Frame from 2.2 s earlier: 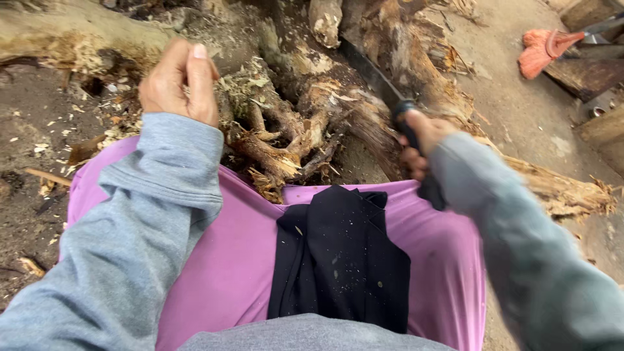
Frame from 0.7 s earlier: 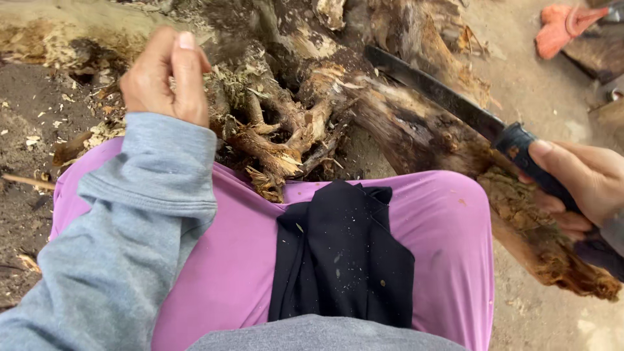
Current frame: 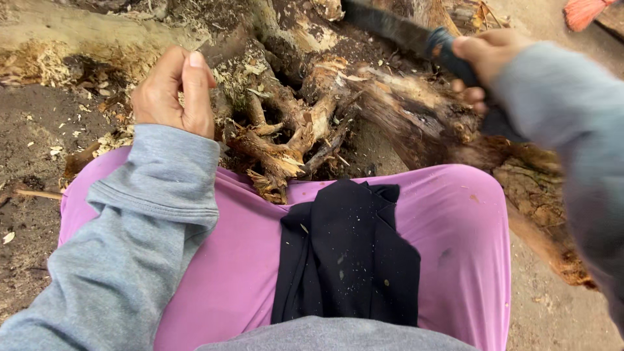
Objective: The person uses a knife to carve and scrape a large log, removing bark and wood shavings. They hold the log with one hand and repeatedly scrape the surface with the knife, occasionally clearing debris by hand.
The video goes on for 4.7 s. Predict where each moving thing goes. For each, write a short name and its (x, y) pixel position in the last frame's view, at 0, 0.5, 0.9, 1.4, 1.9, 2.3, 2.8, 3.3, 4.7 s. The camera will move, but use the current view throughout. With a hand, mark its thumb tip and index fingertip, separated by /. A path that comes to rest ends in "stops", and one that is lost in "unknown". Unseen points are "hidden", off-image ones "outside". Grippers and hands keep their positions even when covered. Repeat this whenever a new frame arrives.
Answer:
machete with dark blue handle: (421, 41) (457, 82) (418, 74) (439, 61) (429, 52) (449, 54) (447, 55) (446, 41) (414, 50)
left hand: (191, 56)/(199, 88) (195, 50)/(207, 82) (193, 50)/(205, 81) (191, 42)/(204, 76) (188, 40)/(194, 75) (187, 39)/(192, 73) (192, 43)/(196, 76) (197, 47)/(198, 77) (209, 79)/(208, 104)
right hand: (456, 45)/(448, 65) (499, 85)/(483, 123) (451, 72)/(440, 108) (466, 56)/(456, 96) (461, 48)/(453, 86) (481, 43)/(474, 85) (476, 50)/(471, 91) (498, 43)/(487, 82) (432, 53)/(429, 91)

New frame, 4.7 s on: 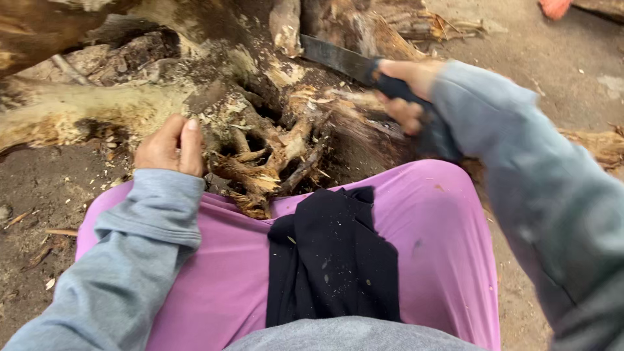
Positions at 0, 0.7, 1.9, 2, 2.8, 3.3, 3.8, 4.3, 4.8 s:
machete with dark blue handle: (363, 68) (394, 98) (355, 70) (375, 66) (369, 75) (341, 75) (338, 79) (329, 64) (330, 68)
left hand: (189, 121)/(193, 142) (167, 120)/(177, 146) (188, 117)/(198, 142) (220, 115)/(224, 140) (364, 129)/(346, 126) (406, 151)/(403, 83) (381, 165)/(380, 104) (348, 168)/(341, 112) (330, 162)/(322, 108)
right hand: (380, 68)/(384, 100) (446, 139)/(441, 108) (367, 71)/(373, 79) (400, 71)/(396, 80) (412, 93)/(413, 90) (368, 83)/(364, 89) (353, 82)/(350, 84) (338, 77)/(347, 73) (343, 82)/(350, 78)

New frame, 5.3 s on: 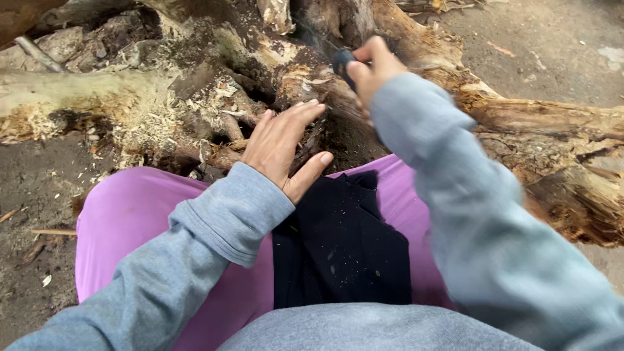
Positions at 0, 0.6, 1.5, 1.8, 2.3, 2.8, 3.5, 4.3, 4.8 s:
machete with dark blue handle: (336, 56) (343, 45) (322, 71) (315, 79) (339, 21) outside (327, 44) (353, 29) (303, 63)
right hand: (356, 67)/(359, 66) (376, 63)/(377, 35) (447, 22)/(446, 4) (337, 78)/(340, 59) (406, 29)/(408, 17) outside (339, 45)/(348, 32) (376, 32)/(375, 19) (336, 80)/(339, 62)

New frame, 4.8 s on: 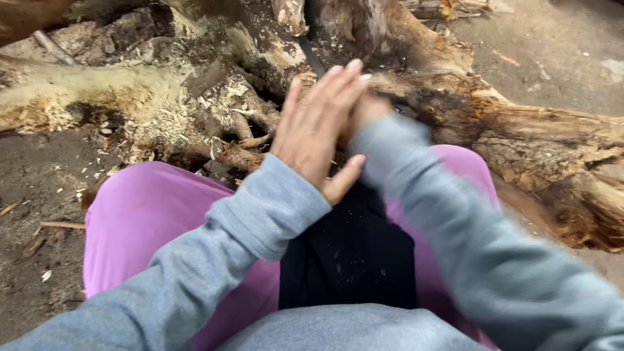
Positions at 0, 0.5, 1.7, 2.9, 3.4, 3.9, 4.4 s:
machete with dark blue handle: (316, 64) (335, 62) (395, 24) (337, 43) (339, 26) (368, 6) (359, 55)
left hand: (359, 161)/(363, 77) (333, 156)/(328, 79) (289, 143)/(277, 97) (294, 146)/(292, 124) (291, 140)/(290, 114) (292, 139)/(290, 126) (296, 136)/(293, 126)
right hand: (349, 82)/(351, 65) (370, 98)/(371, 67) (453, 47)/(443, 22) (366, 55)/(369, 49) (375, 28)/(379, 20) outside (385, 72)/(391, 51)

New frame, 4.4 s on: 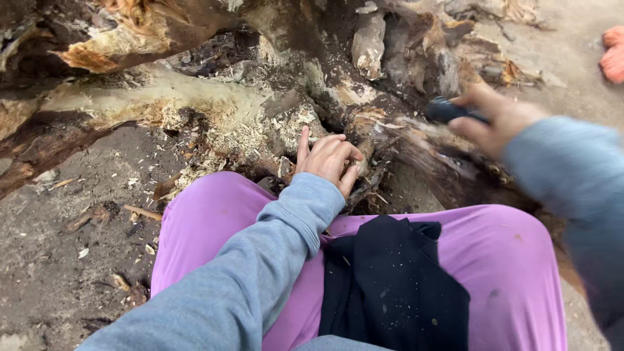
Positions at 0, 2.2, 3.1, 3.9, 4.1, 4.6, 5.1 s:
machete with dark blue handle: (431, 107) hidden (402, 104) (402, 104) (444, 77) (424, 109) (392, 111)
left hand: (356, 169)/(356, 160) (399, 144)/(386, 146) (375, 164)/(363, 156) (395, 133)/(383, 138) (389, 133)/(378, 135) (385, 132)/(374, 135) (382, 132)/(373, 134)

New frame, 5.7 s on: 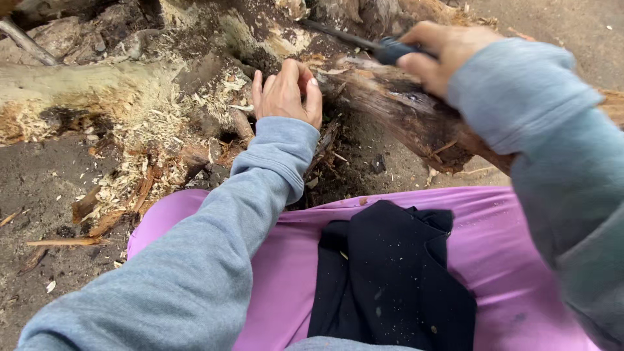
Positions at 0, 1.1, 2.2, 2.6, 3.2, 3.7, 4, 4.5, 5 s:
machete with dark blue handle: (372, 47) (352, 63) (348, 45) (375, 49) (409, 24) (356, 98) (415, 88) outside (335, 58)
right hand: (405, 63)/(411, 45) (356, 68)/(368, 60) (367, 63)/(371, 62) (402, 63)/(404, 56) (436, 32)/(435, 38) (362, 111)/(385, 105) (464, 122)/(458, 100) outside (364, 75)/(373, 60)

